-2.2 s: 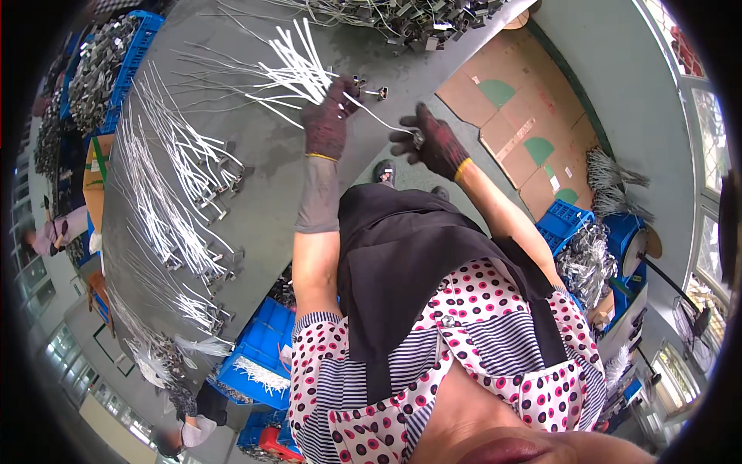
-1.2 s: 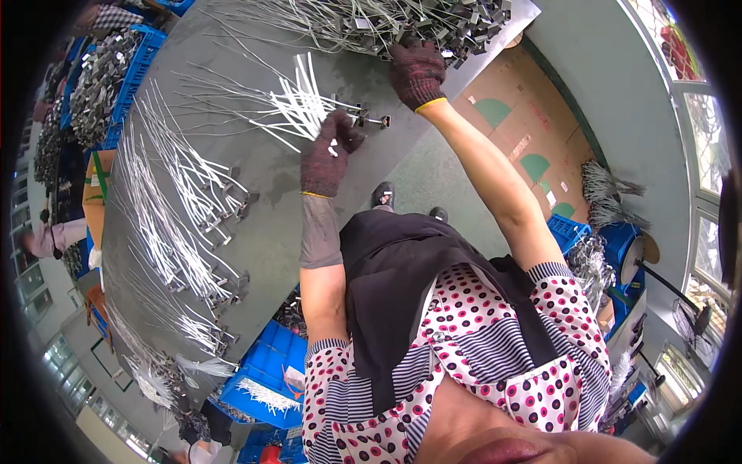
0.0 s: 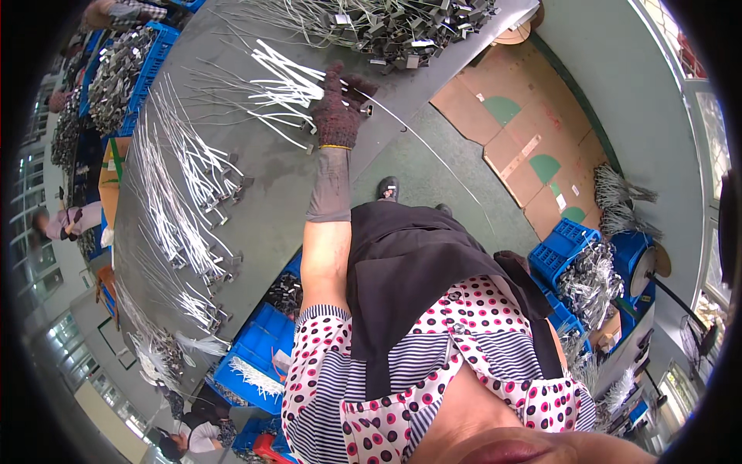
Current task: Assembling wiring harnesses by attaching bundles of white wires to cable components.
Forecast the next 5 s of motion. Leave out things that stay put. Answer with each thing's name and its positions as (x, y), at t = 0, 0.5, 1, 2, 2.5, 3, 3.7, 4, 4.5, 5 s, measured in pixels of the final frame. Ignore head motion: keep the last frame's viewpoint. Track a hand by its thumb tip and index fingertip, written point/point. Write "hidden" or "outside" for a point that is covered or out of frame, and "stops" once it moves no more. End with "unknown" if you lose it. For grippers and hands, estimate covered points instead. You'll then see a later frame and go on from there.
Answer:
bundle of white wire sleeves: (296, 77) (358, 90) (345, 79) (408, 73) (340, 71) (368, 89) (331, 86) (285, 96) (347, 91) (400, 85)
thin cable with black connector: (420, 138) (404, 119) (368, 86) (338, 80) hidden hidden hidden hidden hidden hidden
thin cable with black connector: hidden hidden hidden (454, 117) (447, 161) (413, 115) (350, 84) (341, 80) stops
thin cable with black connector: hidden hidden hidden hidden hidden hidden hidden (396, 29) (430, 60) (457, 161)
left hand: (330, 74)/(338, 69) (396, 108)/(407, 108) (373, 112)/(380, 90) (436, 101)/(439, 94) (388, 74)/(393, 68) (411, 108)/(417, 104) (360, 115)/(368, 89) (311, 103)/(320, 112) (371, 100)/(381, 97) (433, 109)/(441, 106)
right hand: (496, 261)/(495, 259) (443, 146)/(445, 136) (376, 70)/(384, 75) (492, 190)/(490, 180) (505, 266)/(506, 269) (461, 172)/(466, 186) (360, 68)/(367, 87) (385, 41)/(407, 32) (435, 89)/(438, 85) (491, 262)/(488, 259)

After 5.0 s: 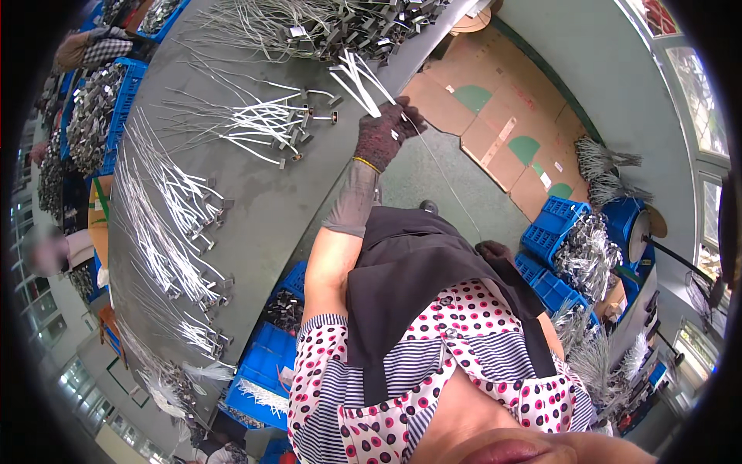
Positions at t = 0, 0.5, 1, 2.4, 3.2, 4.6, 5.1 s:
bundle of white wire sleeves: (362, 88) (276, 100) (328, 102) (268, 102) (342, 84) (293, 93) (301, 84)
thin cable with black connector: (431, 155) (407, 148) (344, 105) (306, 94) (306, 94) hidden hidden
thin cable with black connector: hidden hidden hidden (340, 38) (410, 145) (310, 90) hidden
thin cable with black connector: hidden hidden hidden hidden hidden (344, 48) (364, 53)
left hand: (398, 107)/(406, 102) (323, 92)/(328, 85) (374, 117)/(376, 115) (292, 113)/(307, 109) (380, 110)/(386, 101) (341, 116)/(335, 98) (333, 94)/(340, 101)
right hand: (481, 250)/(478, 248) (491, 235)/(489, 233) (383, 111)/(393, 106) (338, 52)/(350, 37) (476, 247)/(473, 246) (332, 60)/(358, 42) (384, 75)/(386, 67)

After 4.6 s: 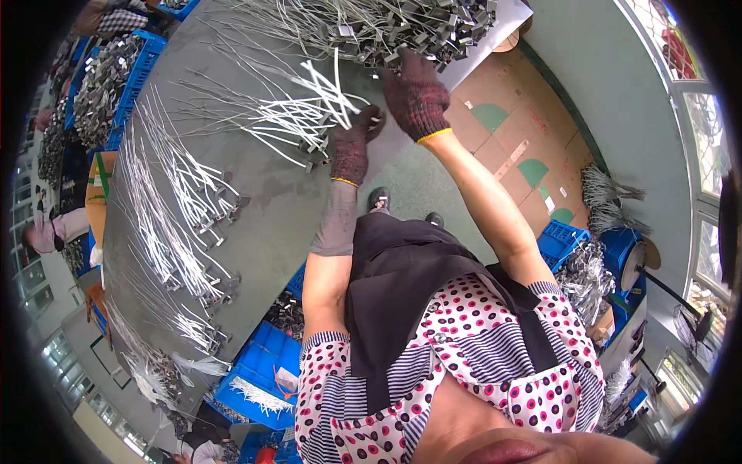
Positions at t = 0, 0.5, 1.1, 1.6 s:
bundle of white wire sleeves: (330, 95) (340, 87) (342, 98) (319, 134)
thin cable with black connector: (392, 58) (410, 66) (442, 181) (431, 196)
left hand: (377, 127)/(373, 107) (373, 103)/(378, 111) (384, 108)/(390, 102) (359, 133)/(364, 129)
right hand: (380, 68)/(405, 54) (428, 93)/(430, 83) (496, 272)/(496, 274) (496, 255)/(497, 256)

